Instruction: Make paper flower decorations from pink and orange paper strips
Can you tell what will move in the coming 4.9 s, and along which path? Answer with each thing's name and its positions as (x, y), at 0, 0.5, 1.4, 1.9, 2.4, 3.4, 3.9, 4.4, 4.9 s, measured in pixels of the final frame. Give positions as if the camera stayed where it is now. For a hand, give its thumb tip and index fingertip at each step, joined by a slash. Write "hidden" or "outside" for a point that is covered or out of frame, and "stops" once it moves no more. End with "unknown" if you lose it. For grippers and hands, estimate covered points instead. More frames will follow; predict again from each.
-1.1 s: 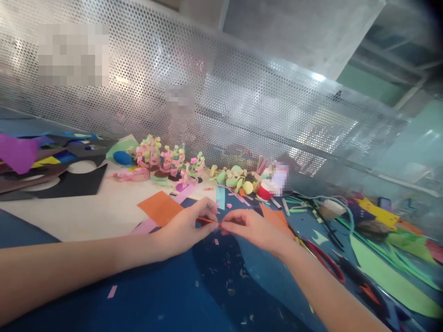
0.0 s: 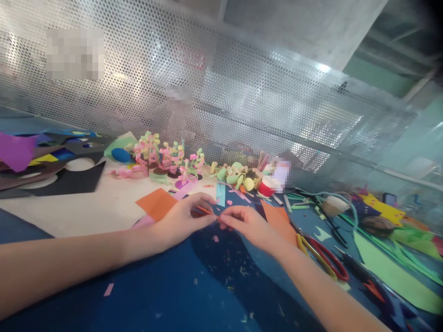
thin rolled orange paper stem: (213, 215) (223, 224) (221, 231) stops
left hand: (217, 217)/(216, 208) (216, 214)/(216, 213) (218, 220)/(220, 211) (218, 218)/(221, 206) (218, 220)/(222, 208) (217, 214)/(216, 218) (217, 213)/(217, 220) (215, 210)/(216, 218) (215, 209)/(214, 215)
right hand: (221, 218)/(218, 225) (222, 218)/(216, 224) (220, 227)/(217, 234) (221, 224)/(213, 230) (219, 228)/(214, 232) (220, 227)/(216, 233) (223, 225)/(213, 230) (220, 226)/(213, 232) (220, 229)/(210, 233)

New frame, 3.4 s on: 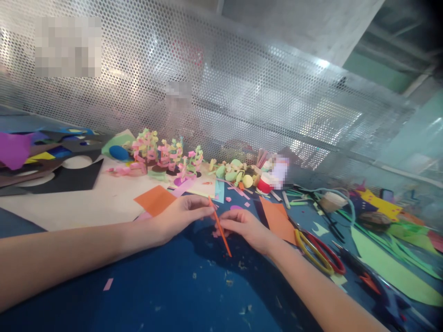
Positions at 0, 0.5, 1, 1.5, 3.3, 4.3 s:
thin rolled orange paper stem: (220, 228) (220, 227) (219, 226) (218, 226) (217, 226) (215, 184)
scissors with red and yellow handles: (313, 246) (313, 246) (313, 246) (313, 246) (305, 240) (273, 240)
left hand: (216, 210)/(215, 214) (216, 209)/(215, 216) (214, 206)/(215, 214) (213, 205)/(213, 211) (212, 201)/(213, 209) (203, 179)/(198, 184)
right hand: (218, 222)/(214, 228) (221, 221)/(211, 226) (219, 222)/(211, 228) (218, 225)/(208, 229) (303, 245)/(318, 255) (264, 260)/(256, 248)

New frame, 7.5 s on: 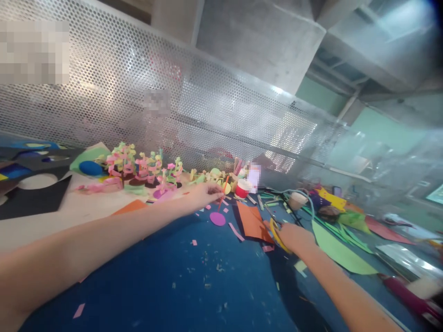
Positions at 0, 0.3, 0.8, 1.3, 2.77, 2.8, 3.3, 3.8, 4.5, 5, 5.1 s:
thin rolled orange paper stem: (221, 197) (225, 202) (225, 196) (226, 205) (224, 203) (224, 203) (222, 203) (212, 207) (195, 205) (198, 209) (199, 210)
scissors with red and yellow handles: (276, 231) (275, 224) (257, 227) (256, 225) (270, 228) stops
dark blue hot glue gun: (320, 261) (320, 261) (320, 261) (320, 261) (320, 261) (320, 261) (326, 261) (343, 234) (236, 217) (229, 228) (229, 227)
purple paper disc: (217, 219) (217, 219) (217, 219) (217, 219) (217, 219) (217, 219) (217, 219) (212, 227) (204, 236) stops
left hand: (226, 195)/(225, 196) (227, 206)/(226, 209) (227, 195)/(225, 199) (228, 205)/(226, 211) (228, 206)/(225, 206) (227, 206)/(225, 207) (225, 206)/(223, 209) (215, 210)/(214, 212) (197, 205)/(196, 209) (200, 213)/(198, 217) (201, 214)/(198, 219)
right hand: (269, 224)/(281, 235) (271, 216)/(282, 225) (245, 223)/(253, 238) (247, 220)/(249, 237) (280, 226)/(283, 224) (285, 227)/(286, 224) (321, 267)/(341, 288) (334, 256)/(332, 250) (237, 228)/(244, 240) (232, 238)/(237, 245) (232, 237)/(236, 243)

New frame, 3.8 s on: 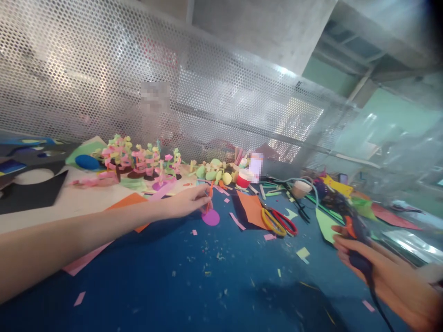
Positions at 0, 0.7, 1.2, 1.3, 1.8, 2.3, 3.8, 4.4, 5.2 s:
thin rolled orange paper stem: (210, 197) (192, 196) (195, 200) (196, 201) (197, 202) (196, 201) (197, 198) (208, 206) (216, 210)
dark blue hot glue gun: (348, 221) (226, 204) (221, 216) (221, 215) (221, 213) (221, 211) (304, 232) (299, 234) (299, 234)
purple paper disc: (210, 218) (200, 227) (200, 227) (200, 227) (200, 227) (200, 227) (200, 227) (200, 227) (206, 228)
left hand: (213, 201)/(212, 202) (194, 196)/(193, 200) (198, 203)/(195, 208) (199, 205)/(195, 210) (199, 206)/(195, 210) (198, 206)/(195, 210) (198, 203)/(197, 206) (205, 210)/(205, 207) (203, 234)/(208, 219)
right hand: (337, 243)/(335, 237) (235, 217)/(243, 230) (231, 228)/(236, 235) (230, 226)/(235, 233) (229, 225)/(235, 232) (229, 223)/(240, 233) (302, 224)/(317, 243) (206, 213)/(207, 215) (214, 218)/(209, 219)

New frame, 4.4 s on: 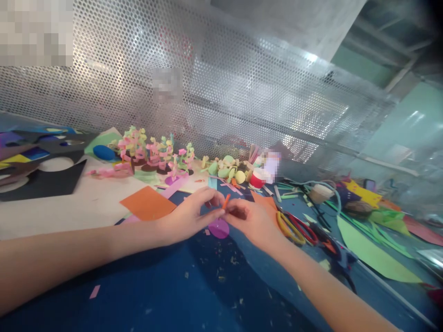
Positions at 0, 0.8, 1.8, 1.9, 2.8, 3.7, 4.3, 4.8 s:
left hand: (222, 211)/(221, 207) (217, 235)/(222, 219) (216, 217)/(216, 222) (212, 208)/(213, 214) (192, 188)/(189, 189) (206, 235)/(216, 230) stops
right hand: (222, 214)/(222, 216) (229, 219)/(223, 219) (227, 221)/(223, 222) stops

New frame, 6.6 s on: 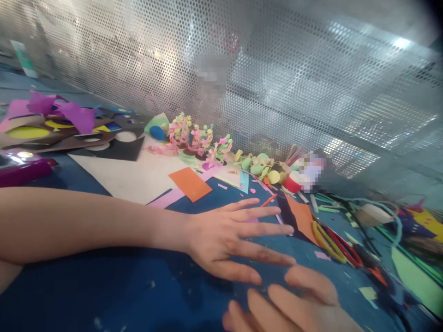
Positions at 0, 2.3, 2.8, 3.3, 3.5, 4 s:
small orange paper rectangle: (190, 184) (184, 160) (156, 145) stops
long pink paper strip: (175, 195) (175, 195) (175, 195) (177, 190) (175, 187) (181, 152)
left hand: (257, 287)/(287, 265) (201, 156)/(201, 159) (171, 141)/(175, 141) (206, 179)/(204, 171) (205, 177)/(210, 167) (202, 169)/(223, 153)
right hand: (240, 307)/(238, 309) (235, 296)/(258, 307) unknown

